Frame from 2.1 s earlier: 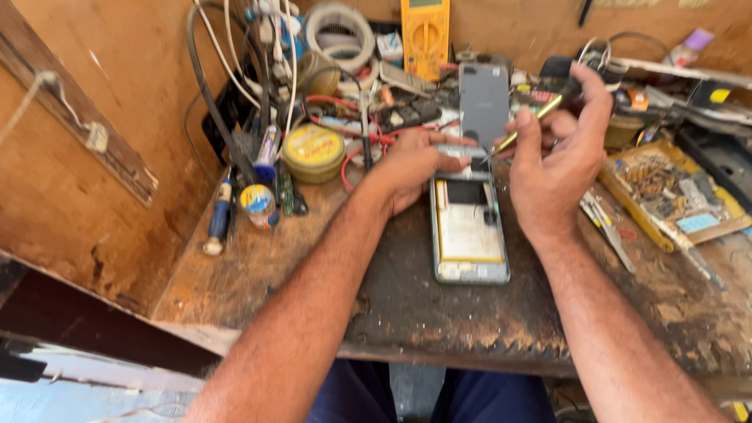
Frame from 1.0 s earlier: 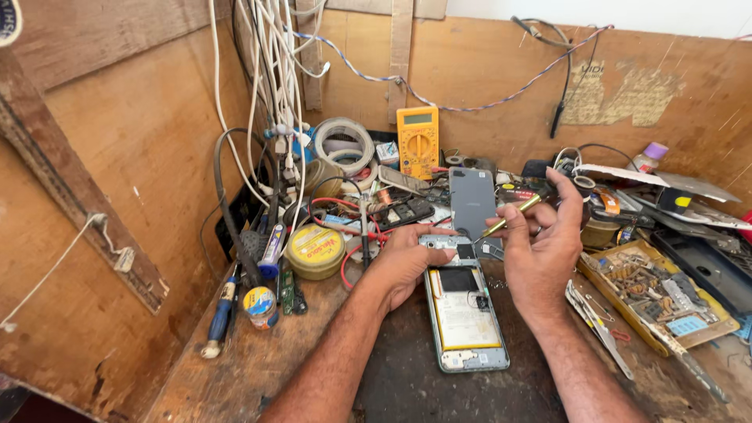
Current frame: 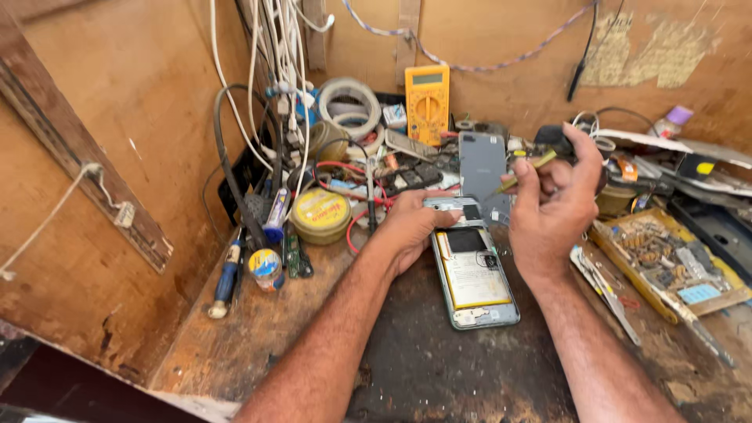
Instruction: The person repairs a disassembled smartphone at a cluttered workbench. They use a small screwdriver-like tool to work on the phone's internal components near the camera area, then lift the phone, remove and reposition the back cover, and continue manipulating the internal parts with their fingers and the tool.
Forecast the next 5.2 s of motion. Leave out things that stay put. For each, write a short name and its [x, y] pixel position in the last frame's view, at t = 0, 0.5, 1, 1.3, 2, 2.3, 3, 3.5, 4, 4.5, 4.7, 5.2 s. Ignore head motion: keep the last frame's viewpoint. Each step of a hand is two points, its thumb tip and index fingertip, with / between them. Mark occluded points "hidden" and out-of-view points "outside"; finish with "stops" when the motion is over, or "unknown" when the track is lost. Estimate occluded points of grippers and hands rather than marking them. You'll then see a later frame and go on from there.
opened smartphone with exposed battery: [472, 262] [463, 230] [471, 253] [468, 256] [469, 254] [470, 258] [468, 256] [469, 257] stops
small gold screwdriver with black cap: [532, 166] [537, 171] [522, 153] [525, 159] [508, 161] [498, 163] [511, 162] [509, 164] [509, 172] [515, 167] [509, 173] [513, 167]
left hand: [457, 217]/[464, 198] [442, 186]/[440, 174] [460, 210]/[463, 193] [460, 212]/[464, 191] [460, 212]/[462, 194] stops
right hand: [522, 163]/[564, 134] [539, 159]/[581, 130] [508, 156]/[561, 110] [512, 164]/[559, 122] [494, 167]/[532, 118] [487, 171]/[511, 122] [500, 176]/[534, 125] [490, 166]/[526, 119] [505, 161]/[532, 119] [513, 166]/[543, 124] [505, 162]/[534, 122] [513, 163]/[542, 115]

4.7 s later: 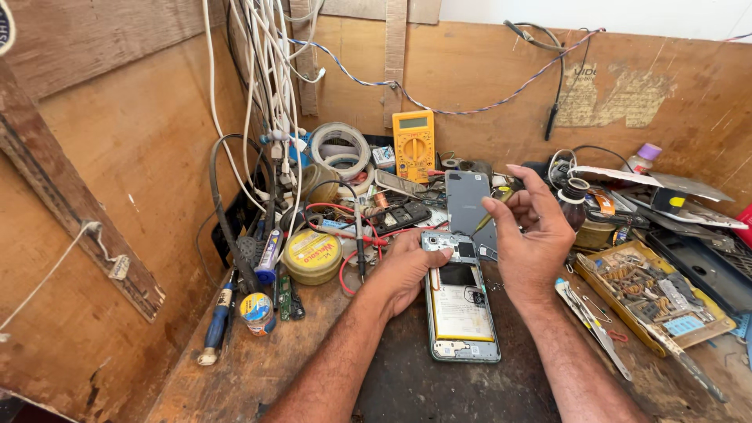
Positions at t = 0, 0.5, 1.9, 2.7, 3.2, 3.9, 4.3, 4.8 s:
small gold screwdriver with black cap: [493, 210] [496, 205] [482, 228] [502, 227] [489, 233] [488, 230] [497, 229] [485, 235]
right hand: [489, 200]/[513, 163] [496, 201]/[520, 156] [474, 237]/[481, 232] [484, 234]/[490, 228] [475, 239]/[482, 234] [477, 235]/[489, 228] [481, 236]/[484, 229] [478, 242]/[482, 231]

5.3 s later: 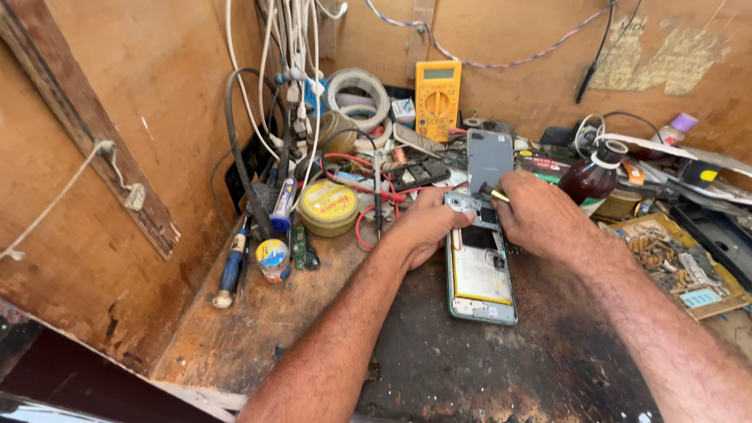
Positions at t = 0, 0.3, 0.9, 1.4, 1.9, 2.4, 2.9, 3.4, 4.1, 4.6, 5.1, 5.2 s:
small gold screwdriver with black cap: [501, 197] [503, 195] [533, 238] [548, 159] [531, 167] [518, 172] [512, 172] [516, 170] [517, 171] [516, 171] [519, 170] [517, 165]
right hand: [495, 205]/[506, 197] [505, 203]/[515, 195] [521, 250]/[520, 232] [538, 161]/[526, 160] [526, 166]/[574, 122] [508, 174]/[548, 128] [499, 177]/[530, 126] [502, 178]/[538, 126] [518, 167]/[544, 123] [505, 168]/[539, 125] [518, 169]/[552, 119] [497, 175]/[541, 119]

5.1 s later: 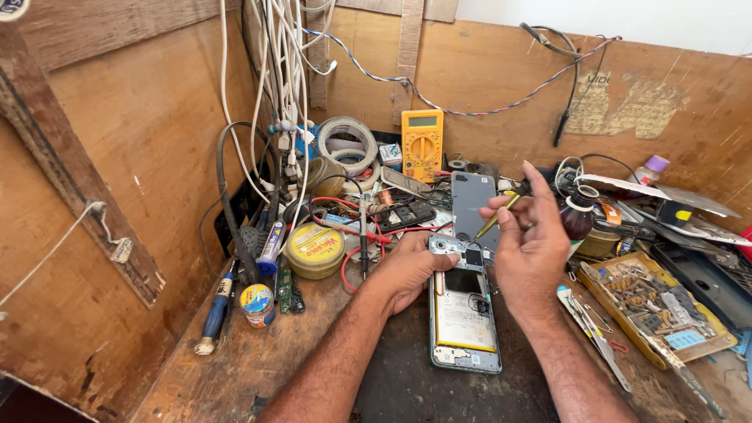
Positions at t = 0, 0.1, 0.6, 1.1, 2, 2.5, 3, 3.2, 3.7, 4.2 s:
small gold screwdriver with black cap: [499, 213] [497, 208] [514, 220] [490, 237] [492, 236] [524, 274] [533, 242] [542, 239] [498, 206] [481, 214]
right hand: [499, 211]/[527, 165] [479, 217]/[515, 166] [493, 216]/[502, 197] [475, 248]/[481, 238] [483, 242]/[492, 240] [501, 281]/[517, 277] [526, 254]/[516, 244] [539, 228]/[534, 226] [491, 204]/[521, 164] [475, 209]/[503, 171]

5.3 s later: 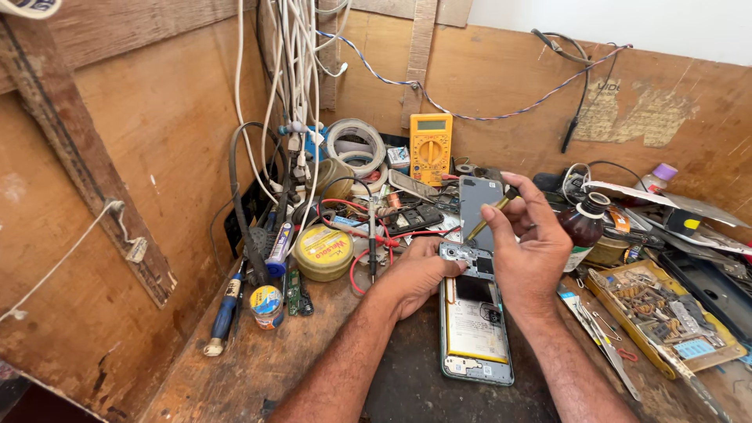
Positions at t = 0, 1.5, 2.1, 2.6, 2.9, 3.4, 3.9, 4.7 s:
small gold screwdriver with black cap: [491, 214] [493, 211] [510, 230] [481, 238] [476, 242] [471, 241] [519, 259] [523, 275]
right hand: [485, 209]/[507, 171] [484, 213]/[520, 164] [487, 227]/[491, 219] [467, 247]/[475, 239] [467, 248]/[477, 242] [471, 249]/[481, 240] [503, 267]/[513, 265] [502, 282]/[511, 278]

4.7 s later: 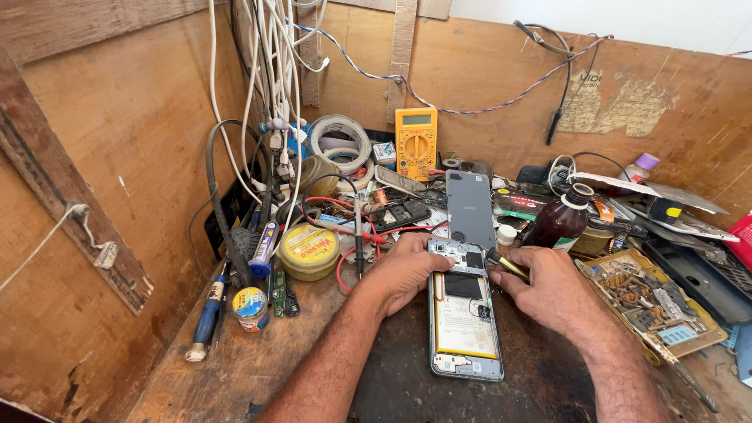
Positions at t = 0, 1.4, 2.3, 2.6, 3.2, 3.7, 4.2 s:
small gold screwdriver with black cap: [511, 268] [485, 219] [473, 215] stops
right hand: [490, 275]/[499, 272] [476, 220]/[508, 177] [459, 226]/[487, 176] [449, 229]/[483, 175] [452, 231]/[487, 174] [460, 215]/[484, 172] [473, 215]/[491, 173]

